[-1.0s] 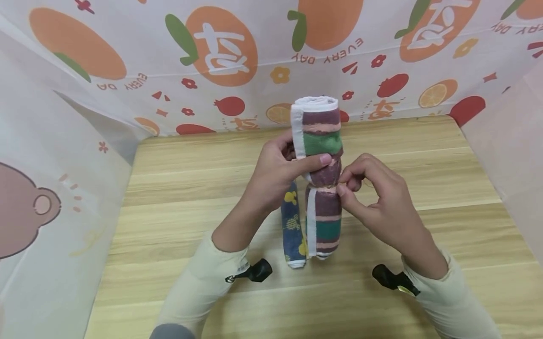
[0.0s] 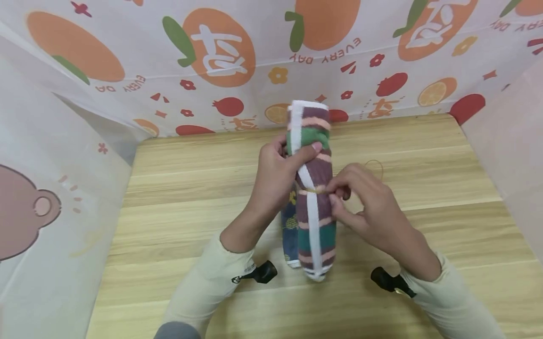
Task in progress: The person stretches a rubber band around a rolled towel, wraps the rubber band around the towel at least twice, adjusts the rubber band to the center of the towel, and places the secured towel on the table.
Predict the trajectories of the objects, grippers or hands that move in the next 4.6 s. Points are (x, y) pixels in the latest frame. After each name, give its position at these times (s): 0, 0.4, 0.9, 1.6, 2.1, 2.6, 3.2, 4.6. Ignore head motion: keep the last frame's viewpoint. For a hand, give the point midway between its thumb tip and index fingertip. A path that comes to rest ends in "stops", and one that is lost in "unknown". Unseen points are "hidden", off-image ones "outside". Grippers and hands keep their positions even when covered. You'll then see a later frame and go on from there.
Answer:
rolled striped towel: hidden (316, 187) (327, 187) (334, 196) (335, 203) (332, 213) stops
rolled blue and yellow towel: (290, 217) (290, 217) (290, 217) (290, 217) (290, 217) (290, 217) (290, 217) (278, 210)
thin yellow rubber band: (314, 189) (317, 184) (323, 183) (333, 185) (334, 192) stops
thin yellow rubber band: (373, 170) (373, 170) (373, 170) (373, 170) (373, 170) (373, 170) (372, 172) (350, 161)
left hand: (302, 140) (293, 131) (295, 125) (310, 186) (315, 201) (279, 183) (273, 196) (283, 192)
right hand: (317, 194) (308, 197) (316, 199) (321, 198) (323, 205) (344, 187) (355, 187) (347, 147)

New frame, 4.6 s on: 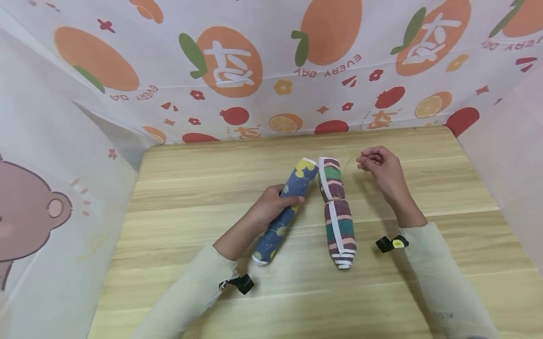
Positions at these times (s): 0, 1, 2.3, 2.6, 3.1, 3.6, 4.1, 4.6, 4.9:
rolled blue and yellow towel: (286, 211) (293, 200) (303, 188) (300, 188) (304, 187) (304, 198) (302, 188) (298, 200) (297, 201)
thin yellow rubber band: (352, 167) (315, 154) (311, 166) (314, 167) (314, 169) (309, 171) (314, 168) stops
left hand: (286, 197) (293, 181) (295, 182) (294, 181) (299, 177) (285, 175) (300, 181) (298, 180) (297, 174)
right hand: (348, 155) (302, 154) (300, 161) (306, 164) (304, 164) (307, 166) stops

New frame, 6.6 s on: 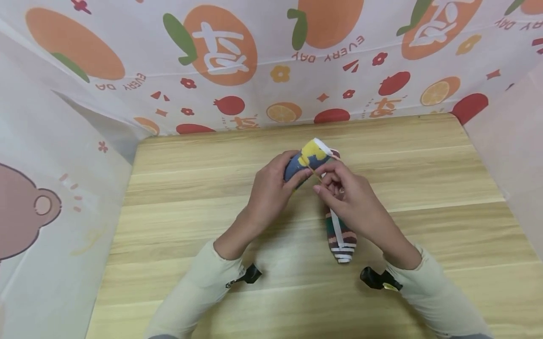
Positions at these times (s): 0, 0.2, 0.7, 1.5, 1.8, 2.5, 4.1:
rolled blue and yellow towel: (294, 172) (293, 171) (263, 148) (243, 154) (255, 175) (270, 200) (261, 177)
thin yellow rubber band: (309, 166) (304, 175) (295, 187) (383, 163) (350, 171) (330, 183) (294, 178)
left hand: (293, 163) (289, 161) (256, 136) (232, 137) (274, 155) (299, 203) (257, 155)
right hand: (301, 183) (299, 190) (301, 239) (391, 132) (324, 143) (293, 168) (318, 179)

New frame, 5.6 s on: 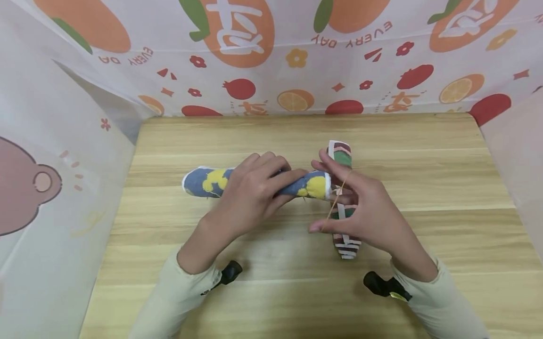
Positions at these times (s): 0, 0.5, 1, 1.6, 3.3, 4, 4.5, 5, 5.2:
rolled blue and yellow towel: (257, 184) (272, 186) (268, 180) (266, 187) (251, 169) (264, 176) (242, 169) (257, 175) (257, 174)
thin yellow rubber band: (337, 198) (324, 199) (331, 199) (325, 200) hidden (324, 173) (314, 174) (296, 182) (288, 168)
left hand: (289, 185) (297, 177) (304, 199) (299, 211) (240, 134) (270, 157) (286, 182) (275, 174) (262, 157)
right hand: (301, 189) (302, 182) (304, 173) (296, 181) unknown

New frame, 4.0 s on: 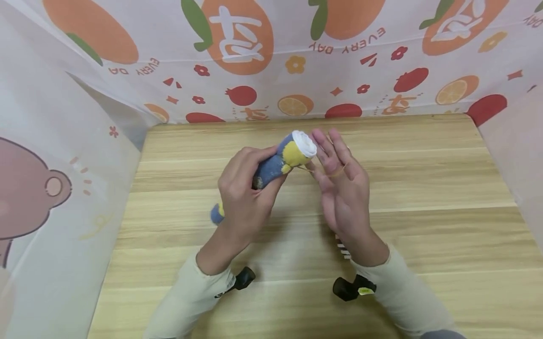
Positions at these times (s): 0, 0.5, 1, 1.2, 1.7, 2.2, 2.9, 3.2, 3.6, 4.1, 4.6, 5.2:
rolled blue and yellow towel: (265, 175) (244, 169) (259, 175) (259, 174) (273, 178) (277, 177) (308, 204) (309, 214) (306, 211) (301, 230) (294, 231) (295, 219)
thin yellow rubber band: (322, 171) (314, 173) (296, 182) (288, 168) (295, 163) (300, 167) (308, 166) (305, 175) (295, 175) (296, 188) (297, 191) (292, 195)
left hand: (271, 157) (287, 181) (275, 173) (263, 158) (275, 159) (278, 161) (284, 147) (290, 150) (285, 153) (288, 163) (291, 165) (277, 151)
right hand: (316, 139) (291, 153) (277, 189) (280, 193) (290, 176) (295, 174) (304, 169) (298, 175) (289, 177) (291, 185) (297, 193) (296, 210)

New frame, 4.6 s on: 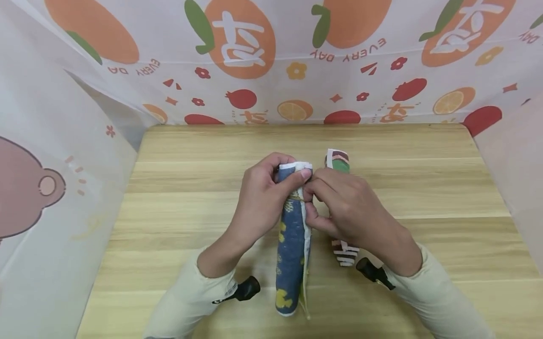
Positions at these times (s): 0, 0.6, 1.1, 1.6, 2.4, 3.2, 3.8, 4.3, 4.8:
rolled blue and yellow towel: (293, 237) (294, 226) (307, 224) (304, 222) (299, 222) (286, 217) (302, 216) (301, 222) (288, 224)
thin yellow rubber band: (296, 198) (291, 202) (313, 189) (308, 192) (295, 198) (289, 205) (310, 202) (301, 196) (292, 200)
left hand: (291, 171) (277, 157) (298, 161) (297, 174) (286, 182) (282, 163) (297, 170) (293, 170) (279, 157)
right hand: (296, 200) (295, 217) (304, 192) (306, 193) (290, 200) (290, 218) (305, 191) (296, 199) (295, 217)

